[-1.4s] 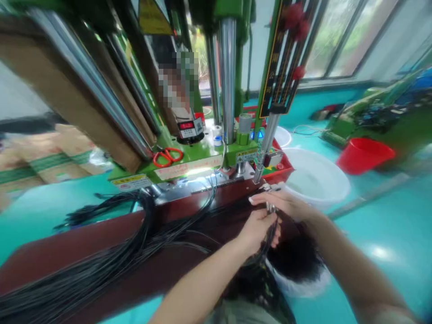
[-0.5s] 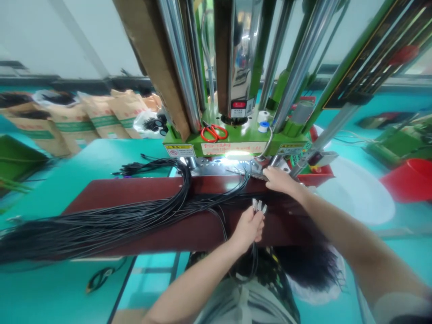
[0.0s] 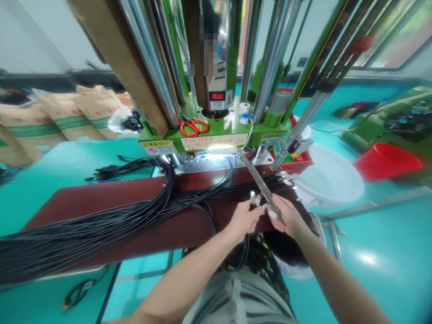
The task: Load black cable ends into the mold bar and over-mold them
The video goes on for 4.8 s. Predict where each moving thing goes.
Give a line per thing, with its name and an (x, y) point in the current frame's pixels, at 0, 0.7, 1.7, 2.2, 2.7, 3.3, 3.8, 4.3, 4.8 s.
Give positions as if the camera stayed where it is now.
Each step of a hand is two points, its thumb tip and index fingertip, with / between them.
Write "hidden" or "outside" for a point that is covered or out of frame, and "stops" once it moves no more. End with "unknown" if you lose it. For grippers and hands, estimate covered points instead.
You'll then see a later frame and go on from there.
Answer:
slotted metal mold bar: (261, 184) (263, 187) (255, 185) (254, 186) (254, 189) (250, 191) (254, 192) (251, 194) (249, 196)
bunch of black cables with metal plugs: (249, 225) (247, 223) (246, 230) (243, 234) (242, 237) (241, 240) (241, 241) (239, 242) (239, 243)
left hand: (268, 207)/(260, 211) (258, 197)/(255, 201) (256, 198)/(252, 206) (260, 198)/(253, 205) unknown
right hand: (271, 198)/(266, 202) (273, 198)/(267, 190) (267, 201)/(261, 192) (268, 201)/(261, 193) (266, 203)/(260, 195) (264, 206)/(258, 196) (265, 203)/(259, 195) (264, 205)/(257, 197) (264, 207)/(256, 198)

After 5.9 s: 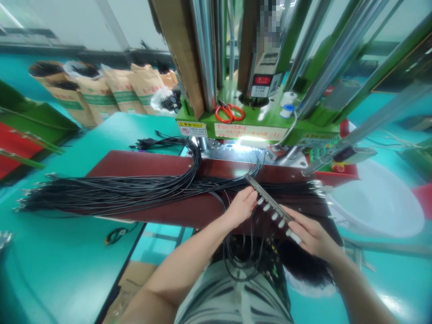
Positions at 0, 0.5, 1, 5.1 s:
slotted metal mold bar: (270, 202) (288, 193) (265, 175) (253, 174)
bunch of black cables with metal plugs: (248, 245) (260, 240) (251, 219) (256, 199)
bunch of black cables with metal plugs: (256, 169) (256, 169) (256, 169) (222, 175)
left hand: (263, 190)/(256, 198) (251, 192)/(250, 189) (225, 177)/(226, 181) (241, 189)/(240, 202)
right hand: (288, 222)/(277, 206) (308, 214)/(299, 204) (287, 181)/(281, 179) (280, 137)/(283, 139)

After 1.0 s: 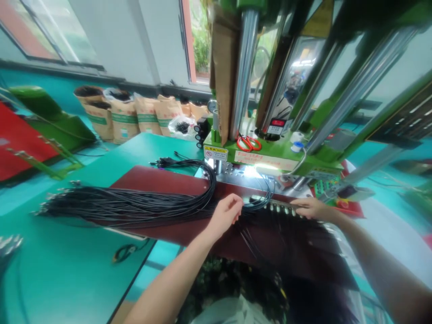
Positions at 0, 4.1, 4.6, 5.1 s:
slotted metal mold bar: (275, 203) (264, 202) stops
slotted metal mold bar: hidden (265, 173) (269, 190) (263, 190)
bunch of black cables with metal plugs: (263, 248) (269, 226) (269, 226) (274, 232)
bunch of black cables with metal plugs: (263, 197) (251, 200) (185, 163) (203, 166)
left hand: (242, 202)/(242, 206) (262, 214)/(262, 226) (157, 138)/(164, 138) (190, 153)/(186, 157)
right hand: (296, 211)/(289, 209) (288, 170)/(290, 172) (291, 194)/(291, 192) (292, 208)/(280, 201)

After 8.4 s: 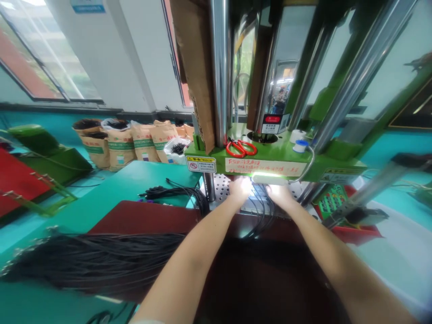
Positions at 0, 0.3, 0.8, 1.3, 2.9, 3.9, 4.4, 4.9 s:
bunch of black cables with metal plugs: (261, 216) (261, 215) (261, 219) (258, 217) (259, 213) (256, 210) (256, 219) (265, 226)
left hand: (250, 183)/(247, 183) (247, 188)/(247, 186) (255, 186)/(253, 183) (252, 184)/(253, 186) (248, 188)/(248, 177) (246, 236)/(250, 232) (236, 258)/(242, 259) (173, 309)/(162, 294)
right hand: (268, 187)/(266, 185) (264, 189)/(262, 185) (260, 186)/(258, 183) (255, 184)/(255, 186) (263, 188)/(263, 188) (251, 170)/(250, 173) (290, 232)/(277, 227) outside/(342, 296)

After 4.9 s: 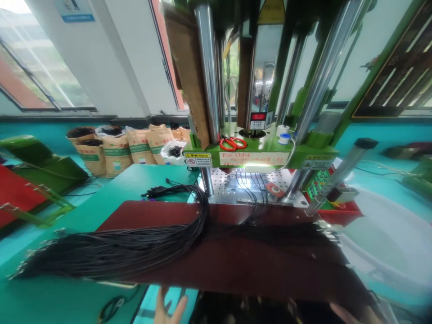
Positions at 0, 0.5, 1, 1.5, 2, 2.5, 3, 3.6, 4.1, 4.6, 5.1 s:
bunch of black cables with metal plugs: hidden hidden hidden hidden hidden hidden (294, 233) (293, 220) (287, 202) (299, 227) (294, 261)
left hand: (181, 291)/(170, 281) (191, 277)/(184, 271) (189, 281)/(182, 273) (187, 283)/(180, 280) (189, 281)/(182, 272) outside/(236, 289) (274, 239)/(272, 233) (275, 225)/(270, 223) (276, 216)/(268, 217) (278, 230)/(273, 237) (303, 271)/(297, 282)
right hand: (335, 298)/(328, 266) (335, 289)/(332, 275) (330, 291)/(329, 278) (330, 292)/(330, 286) (328, 291)/(330, 286) (335, 298)/(331, 286) (366, 315)/(360, 284) (352, 286)/(342, 265) (271, 258)/(271, 233) (329, 211)/(318, 201) (283, 248)/(270, 239)

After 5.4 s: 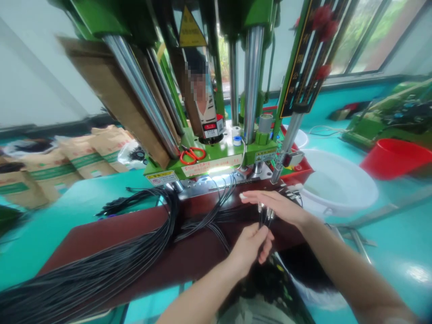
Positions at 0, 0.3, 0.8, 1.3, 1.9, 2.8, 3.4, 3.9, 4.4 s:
slotted metal mold bar: hidden hidden hidden (237, 183) (255, 200) (263, 198) (254, 201) (255, 201) (253, 206)
bunch of black cables with metal plugs: (263, 232) (265, 239) (264, 239) (246, 238) (251, 245) (249, 243) (250, 249) (250, 252) (250, 256)
left hand: (269, 225)/(271, 237) (275, 220)/(273, 226) (270, 211)/(270, 220) (251, 213)/(246, 219) (263, 222)/(256, 228) (251, 209)/(251, 217) (263, 217)/(256, 226) (257, 215)/(254, 221) (259, 219)/(252, 224)
right hand: (258, 196)/(244, 194) (262, 210)/(245, 197) (247, 207)/(235, 208) (255, 184)/(248, 181) (269, 217)/(268, 219) (274, 213)/(270, 207) (267, 222)/(262, 210) (270, 218)/(264, 210) (267, 225)/(261, 213)

